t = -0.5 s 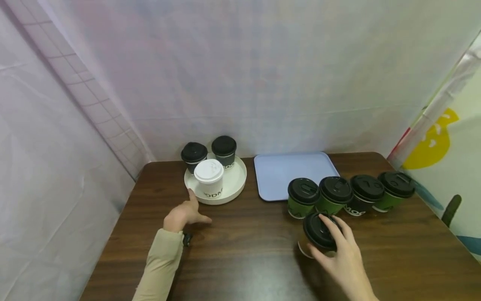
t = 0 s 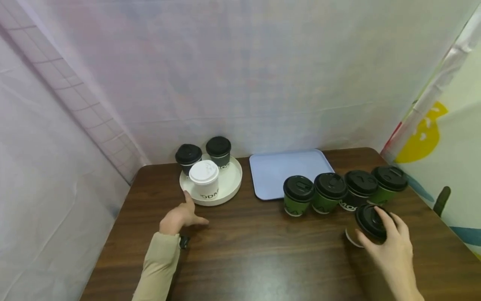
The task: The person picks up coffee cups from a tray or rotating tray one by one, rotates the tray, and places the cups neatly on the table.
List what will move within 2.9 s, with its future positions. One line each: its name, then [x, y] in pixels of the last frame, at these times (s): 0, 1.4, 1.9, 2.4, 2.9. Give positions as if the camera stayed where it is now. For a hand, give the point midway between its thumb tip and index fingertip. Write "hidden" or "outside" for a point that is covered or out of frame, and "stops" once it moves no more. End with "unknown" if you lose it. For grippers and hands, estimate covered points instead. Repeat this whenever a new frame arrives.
brown coffee cup with black lid: [368, 226] [404, 216] stops
right hand: [364, 221] [402, 209] [403, 208] [404, 208] [407, 197]

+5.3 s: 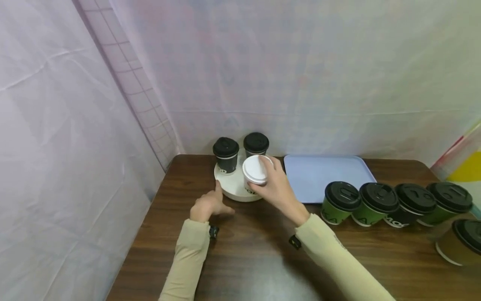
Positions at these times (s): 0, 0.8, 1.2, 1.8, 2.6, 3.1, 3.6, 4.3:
white coffee cup with white lid: [256, 174] [289, 190] [303, 200] [323, 210] [368, 226] [406, 231] [422, 234] [425, 234]
right hand: [252, 169] [285, 186] [300, 196] [318, 207] [365, 221] [404, 228] [418, 231] [424, 231]

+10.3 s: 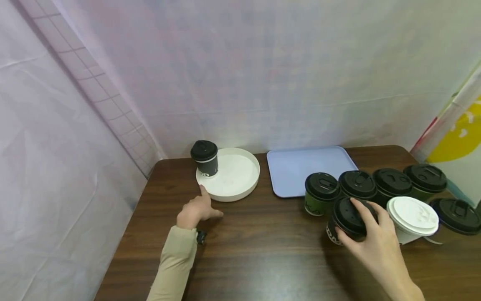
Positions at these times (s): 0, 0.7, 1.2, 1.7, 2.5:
black coffee cup with black lid: [349, 221] [361, 222] [362, 222] stops
right hand: [342, 215] [352, 217] [353, 217] [355, 217] [251, 194]

